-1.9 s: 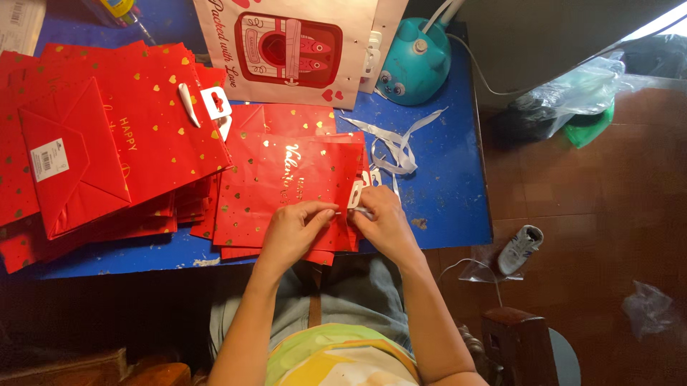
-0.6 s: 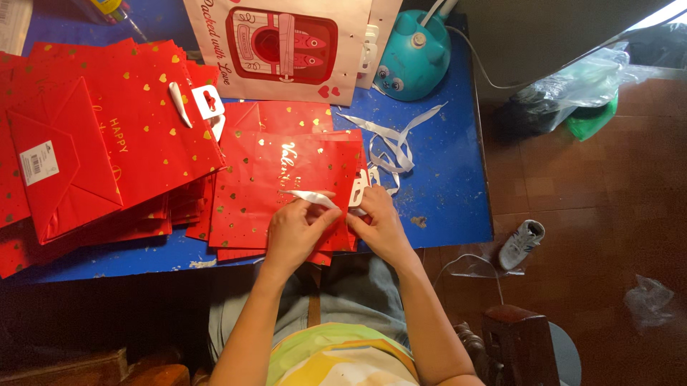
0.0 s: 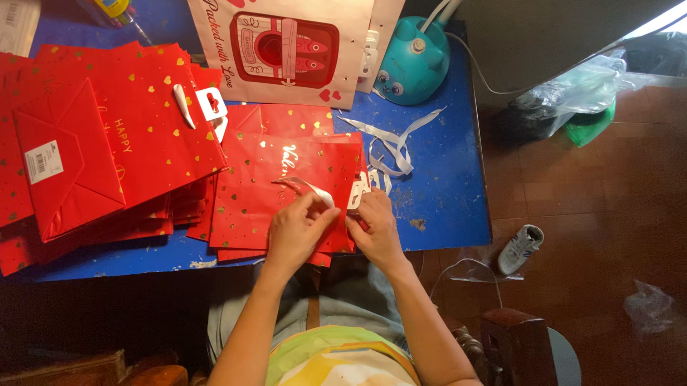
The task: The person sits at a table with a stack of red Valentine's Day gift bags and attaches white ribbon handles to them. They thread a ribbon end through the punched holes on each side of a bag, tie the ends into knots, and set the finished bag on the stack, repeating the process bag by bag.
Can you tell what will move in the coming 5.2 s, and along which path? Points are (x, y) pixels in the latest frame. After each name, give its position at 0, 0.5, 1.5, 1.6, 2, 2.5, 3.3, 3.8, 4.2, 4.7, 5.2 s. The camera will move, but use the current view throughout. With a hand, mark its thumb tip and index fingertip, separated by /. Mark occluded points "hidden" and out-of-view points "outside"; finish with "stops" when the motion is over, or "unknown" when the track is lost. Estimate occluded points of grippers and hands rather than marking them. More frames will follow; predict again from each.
white ribbon: (313, 190) (302, 187) (300, 191) (300, 192) (316, 207) (278, 210) (326, 249) (329, 251) (327, 254) (327, 249) (334, 229)
left hand: (333, 209)/(326, 207) (330, 210)/(323, 203) (315, 198)/(318, 203) (311, 201)/(317, 204) (337, 230)/(340, 228) (293, 232)/(286, 221) (334, 186)/(332, 184) (338, 183)/(336, 179) (337, 182)/(332, 182) (336, 190)/(340, 191) (357, 180)/(365, 189)
right hand: (346, 218)/(347, 210) (346, 218)/(346, 211) (347, 218)/(349, 212) (352, 215)/(350, 211) (355, 210)/(359, 190) (353, 211)/(357, 191) (355, 214)/(359, 178) (354, 216)/(354, 183) (351, 188)/(350, 172) (365, 183)/(363, 172) (356, 195)/(361, 183)

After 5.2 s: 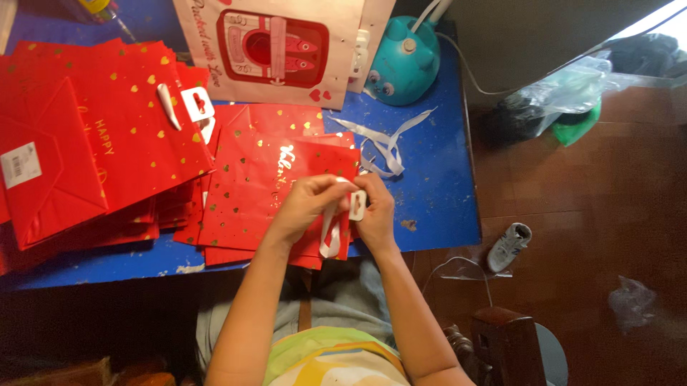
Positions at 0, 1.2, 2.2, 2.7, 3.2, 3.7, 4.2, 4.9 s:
white ribbon: (325, 231) (307, 206) (317, 195) (323, 188) (347, 186) (360, 188) (366, 186) (331, 207)
left hand: (348, 182)/(356, 190) (307, 155)/(329, 173) (315, 160)/(334, 173) (333, 170)/(335, 181) (359, 190)/(336, 178) (370, 218)/(338, 167) (349, 206)/(341, 177) (348, 206)/(342, 180)
right hand: (347, 196)/(352, 184) (359, 195)/(357, 176) (369, 179)/(366, 170) (362, 186)/(357, 179) (366, 185)/(360, 184) (382, 182)/(375, 181) (400, 174)/(392, 173) (353, 190)/(355, 188)

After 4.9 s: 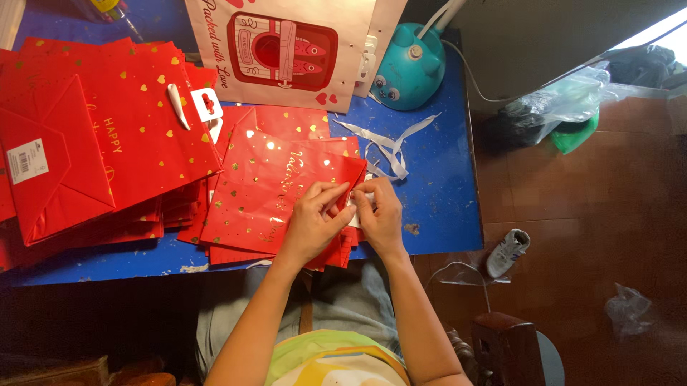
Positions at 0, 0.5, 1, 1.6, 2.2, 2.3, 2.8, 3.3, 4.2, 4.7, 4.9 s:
red Valentine's gift bag: (283, 197) (283, 197) (284, 197) (293, 187) (302, 193) (295, 195) (296, 203) (317, 217) (296, 202) stops
white ribbon: (335, 210) (334, 209) (359, 191) (351, 196) (339, 202) (341, 200) (345, 219) (385, 230) hidden hidden hidden
left hand: (352, 209)/(346, 184) (350, 209)/(348, 185) (350, 207)/(348, 187) (350, 224)/(351, 190) (328, 206)/(330, 182) (336, 213)/(337, 193) (354, 238)/(355, 222) (358, 334)/(354, 334) (359, 208)/(338, 181) (375, 218)/(339, 177) (373, 225)/(350, 181)
right hand: (357, 194)/(359, 191) (355, 194)/(357, 191) (384, 188)/(384, 183) (359, 216)/(335, 203) (380, 237)/(377, 206) (374, 239)/(386, 200) (376, 230)/(396, 192) (396, 233)/(403, 218) (377, 211)/(372, 205) (364, 147)/(370, 149) (362, 153)/(373, 152)

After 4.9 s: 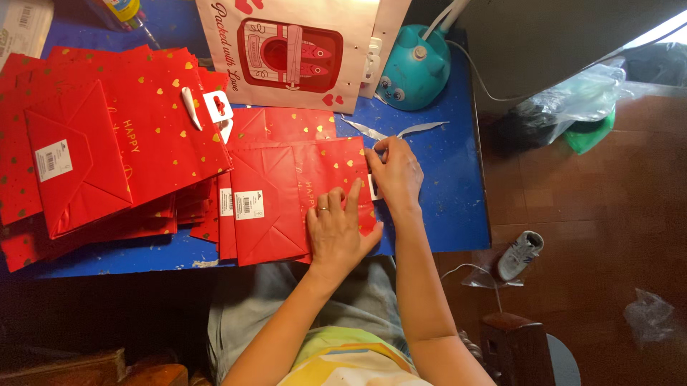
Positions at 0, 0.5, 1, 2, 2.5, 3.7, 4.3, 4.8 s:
red Valentine's gift bag: (303, 200) (290, 189) stops
white ribbon: (376, 135) (384, 155) (353, 175) (332, 204) (328, 207) (299, 188) (287, 189) (303, 199)
left hand: (379, 224)/(356, 180) (356, 219)/(340, 184) (335, 205)/(332, 197) (325, 199)/(325, 198) (333, 203)/(329, 201) (313, 191)/(315, 191) (308, 190)/(316, 192) (326, 206)/(333, 203)
right hand: (369, 153)/(379, 152) (393, 178)/(393, 168) (362, 205)/(358, 196) (351, 211)/(353, 207) (352, 213)/(354, 208) (351, 214)/(354, 210) (350, 213)/(355, 210) (353, 212)/(357, 204)

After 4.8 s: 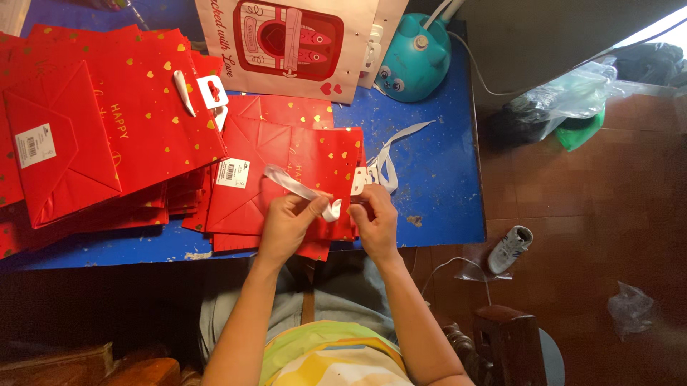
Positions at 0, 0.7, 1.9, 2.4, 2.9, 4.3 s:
white ribbon: (302, 190) (306, 216) (325, 228) (305, 239) (290, 237) (303, 235)
left hand: (323, 198)/(329, 195) (271, 216)/(272, 194) (328, 169)/(320, 169) (336, 176)/(330, 174) (333, 181)/(333, 181) (332, 183)/(333, 186)
right hand: (350, 204)/(354, 197) (351, 196)/(357, 176) (350, 207)/(345, 181) (348, 186)/(349, 172) (354, 181)/(353, 176) (347, 189)/(355, 178)

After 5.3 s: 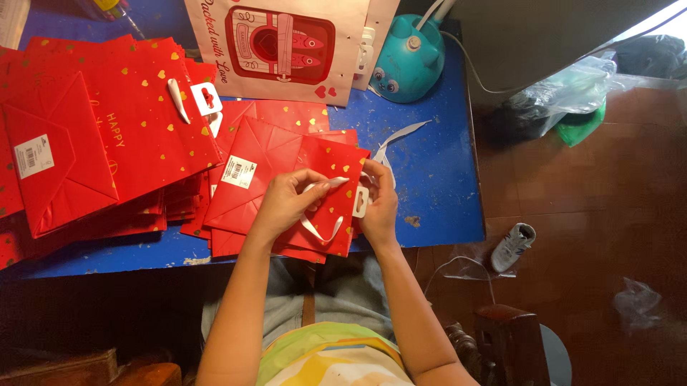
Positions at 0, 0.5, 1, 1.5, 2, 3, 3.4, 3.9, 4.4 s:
white ribbon: (310, 226) (312, 222) (311, 227) (314, 222) (313, 224) (312, 222) (323, 204) (321, 196) (322, 194)
left hand: (327, 184)/(331, 185) (326, 186)/(329, 187) (332, 190)/(331, 183) (332, 194)/(329, 188) (329, 188)/(328, 189) (325, 188)/(328, 194) (321, 202)/(325, 199) (310, 182)/(318, 174) (326, 188)/(328, 178)
right hand: (348, 188)/(362, 167) (367, 176)/(366, 171) (344, 196)/(347, 180) (365, 182)/(361, 172) (345, 193)/(348, 181) (348, 194)/(348, 176) (341, 193)/(344, 180) (357, 188)/(354, 183) (346, 191)/(349, 175)

